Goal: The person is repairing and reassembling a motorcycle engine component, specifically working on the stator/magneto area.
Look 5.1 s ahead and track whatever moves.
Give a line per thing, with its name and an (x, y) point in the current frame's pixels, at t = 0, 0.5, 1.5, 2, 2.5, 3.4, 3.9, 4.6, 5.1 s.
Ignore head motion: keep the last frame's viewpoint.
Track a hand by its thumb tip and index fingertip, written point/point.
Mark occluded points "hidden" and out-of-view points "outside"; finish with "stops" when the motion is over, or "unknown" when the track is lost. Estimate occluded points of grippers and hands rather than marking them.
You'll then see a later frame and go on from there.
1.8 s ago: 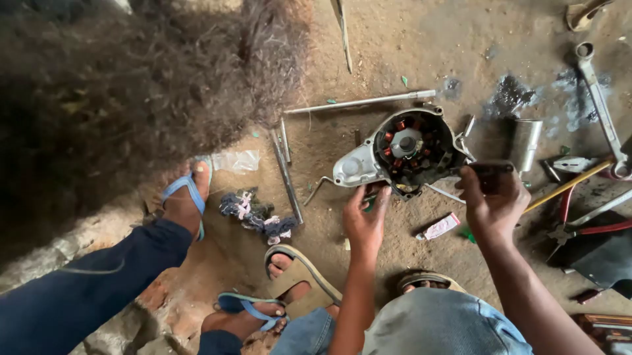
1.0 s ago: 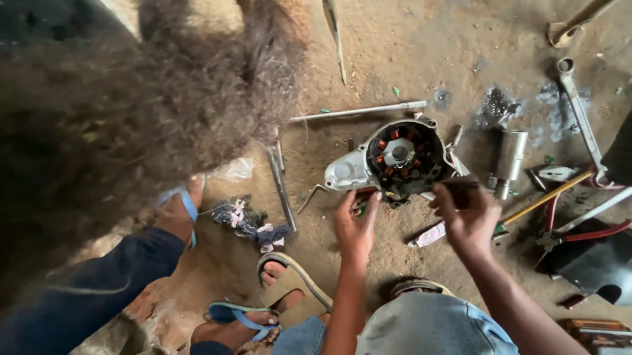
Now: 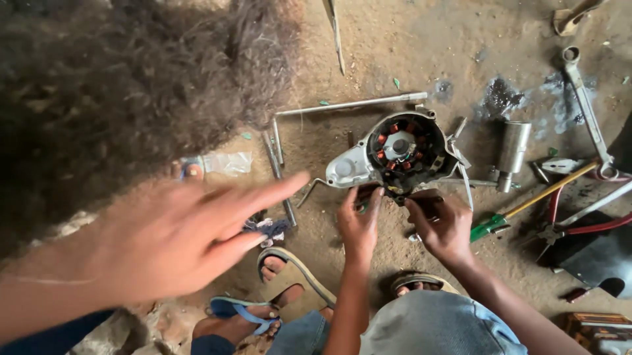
silver magneto cover with copper stator coils: (397, 154) (400, 152) (407, 147) (412, 148) (409, 150) (407, 152) (414, 149) (414, 145) (423, 142)
thin flat metal scraper blade: (418, 199) (423, 198) (433, 194) (429, 195) (426, 197) (446, 186) (462, 176) (423, 178) (424, 185)
left hand: (381, 191)/(376, 186) (525, 43)/outside (313, 147)/(361, 129) (315, 177)/(357, 165) (361, 173)/(341, 149) (332, 172)/(345, 168) (349, 181)/(377, 184) (360, 190)/(380, 190) (365, 190)/(379, 188)
right hand: (411, 202)/(415, 198) (413, 216)/(412, 207) (427, 200)/(430, 194) (424, 202)/(425, 190) (419, 205)/(419, 194) (441, 186)/(443, 183) (453, 180)/(458, 176) (412, 185)/(415, 177) (417, 188)/(421, 179)

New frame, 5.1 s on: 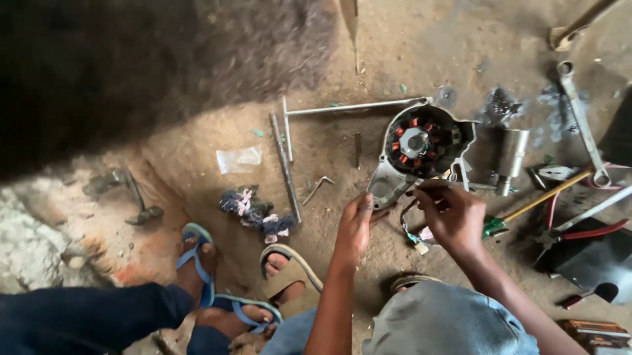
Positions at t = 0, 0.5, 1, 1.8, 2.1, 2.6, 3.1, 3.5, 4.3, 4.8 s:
silver magneto cover with copper stator coils: (419, 149) (414, 148) (413, 149) (415, 148) (409, 147) (401, 141) (411, 127) (420, 131) stops
thin flat metal scraper blade: (423, 189) (422, 181) (404, 194) (407, 192) (421, 212) (516, 185) (510, 201) (447, 189) (414, 183) (408, 183)
left hand: (364, 196)/(378, 194) (364, 195)/(379, 190) (364, 194)/(378, 192) (362, 192)/(375, 190) (351, 186)/(367, 183) (330, 142)/(344, 143) (339, 131)/(352, 133) (351, 159)/(363, 154) (365, 178)/(373, 173) (362, 177)/(371, 172)
right hand: (416, 192)/(420, 184) (412, 187)/(412, 180) (402, 196)/(403, 187) (399, 201)/(399, 194) (425, 213)/(425, 205) (522, 186)/(517, 181) (505, 204)/(508, 197) (450, 186)/(455, 180) (417, 175)/(423, 170) (414, 184)/(418, 175)

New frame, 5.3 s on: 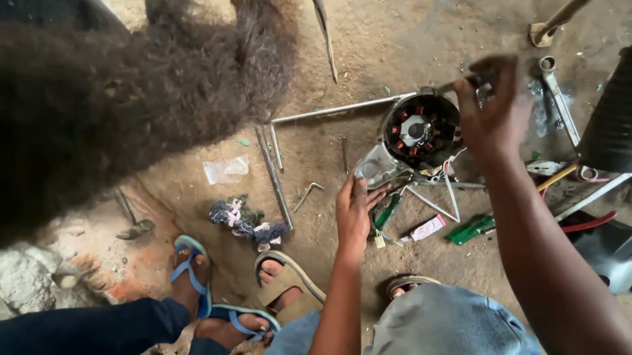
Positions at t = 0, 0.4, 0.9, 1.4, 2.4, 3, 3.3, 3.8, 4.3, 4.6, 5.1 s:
silver magneto cover with copper stator coils: (413, 139) (397, 147) (401, 154) (439, 130) (442, 133) (436, 134) (429, 140) (430, 143) (422, 137) (415, 136) (412, 135)
thin flat metal scraper blade: (460, 84) (416, 96) (395, 120) (383, 142) (376, 146) (372, 158) (494, 140) (514, 122) (474, 97) (463, 93) (455, 86)
left hand: (362, 180)/(364, 164) (361, 178)/(362, 163) (364, 179)/(362, 161) (374, 186)/(368, 163) (374, 186)/(367, 164) (373, 184)/(367, 163) (371, 182)/(368, 169) (395, 197)/(396, 192) stops
right hand: (456, 88)/(473, 74) (404, 107)/(408, 94) (388, 134)/(390, 120) (373, 153)/(374, 140) (369, 153)/(369, 145) (373, 155)/(375, 143) (488, 143)/(517, 130) (509, 119)/(537, 108) (469, 94)/(484, 90) (457, 89)/(470, 81) (450, 88)/(463, 79)

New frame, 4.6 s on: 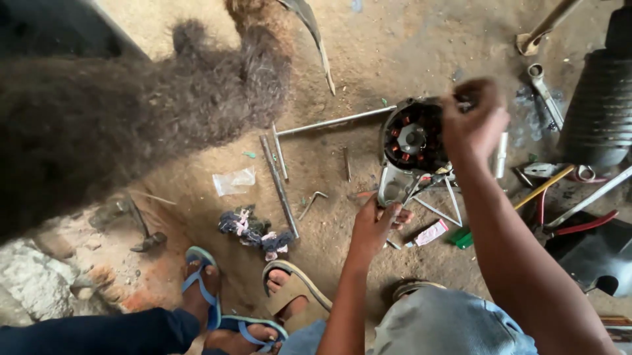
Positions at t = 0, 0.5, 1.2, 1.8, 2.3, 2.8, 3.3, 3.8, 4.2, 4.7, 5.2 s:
silver magneto cover with copper stator coils: (413, 144) (410, 142) (398, 152) (404, 152) (393, 155) (396, 163) (376, 185) (392, 153) (394, 157) (396, 151) (394, 151)
thin flat metal scraper blade: (455, 101) (446, 95) (448, 106) (450, 124) (462, 132) (481, 111) (489, 105) (478, 190) (474, 218) (467, 139) (456, 135)
left hand: (395, 202)/(397, 199) (395, 203)/(398, 200) (362, 200)/(356, 189) (371, 198)/(373, 182) (360, 200)/(362, 183) (361, 193)/(358, 180) (281, 170)/(266, 139) (360, 192)/(356, 196) (371, 205)/(368, 201) (372, 204)/(371, 197) (368, 201)/(366, 197)
right hand: (450, 98)/(462, 90) (443, 96)/(454, 88) (443, 168)/(456, 165) (483, 100)/(490, 94) (501, 103)/(512, 93) (518, 91)/(536, 85) (512, 90)/(533, 85) outside (483, 206)/(485, 198) (475, 131)/(479, 124) (465, 127)/(475, 125)

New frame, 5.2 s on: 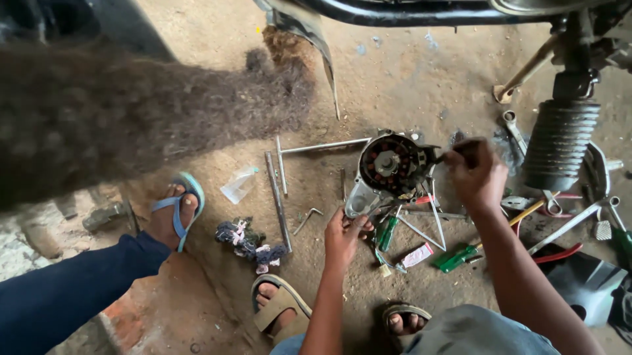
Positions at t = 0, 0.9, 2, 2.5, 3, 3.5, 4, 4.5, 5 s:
thin flat metal scraper blade: (442, 158) (444, 156) (454, 214) (458, 230) stops
dirty blue and pink rag: (250, 245) (250, 245) (250, 245) (236, 235) (357, 226) (413, 242) (424, 185) (439, 171) (397, 137)
left hand: (365, 217)/(362, 213) (364, 214)/(362, 208) (363, 215)/(359, 206) (265, 223)/(238, 223) (347, 211)/(351, 207) (407, 240)/(405, 230) (361, 208)/(350, 196) (354, 203)/(352, 191) (358, 206)/(351, 200)
right hand: (449, 154)/(456, 153) (449, 157)/(453, 156) (457, 216)/(461, 214) (470, 228)/(483, 217) (398, 249)/(397, 205) (416, 255)/(414, 222) (428, 195)/(425, 177) (455, 181)/(450, 168) (412, 145)/(403, 118)

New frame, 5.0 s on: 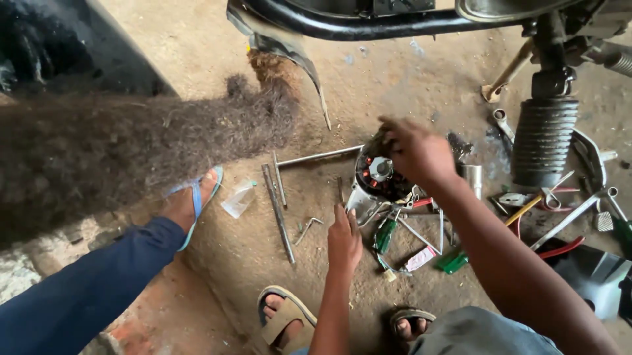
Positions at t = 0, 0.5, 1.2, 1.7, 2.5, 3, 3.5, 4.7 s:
dirty blue and pink rag: (387, 141) (414, 132) (389, 134) (409, 131) (426, 157) (457, 149) (457, 164) (410, 264)
left hand: (353, 212)/(347, 206) (347, 209)/(345, 210) (350, 211)/(346, 206) (350, 212)/(345, 206) (347, 212)/(344, 208) (350, 215)/(343, 207) (349, 215)/(342, 208) (349, 235)/(362, 243)
right hand: (401, 148)/(390, 123) (424, 137)/(416, 126) (394, 138)/(399, 127) (416, 140)/(412, 128) (441, 158)/(432, 146) (464, 150)/(460, 137) (468, 167)/(468, 150) (424, 266)/(405, 238)

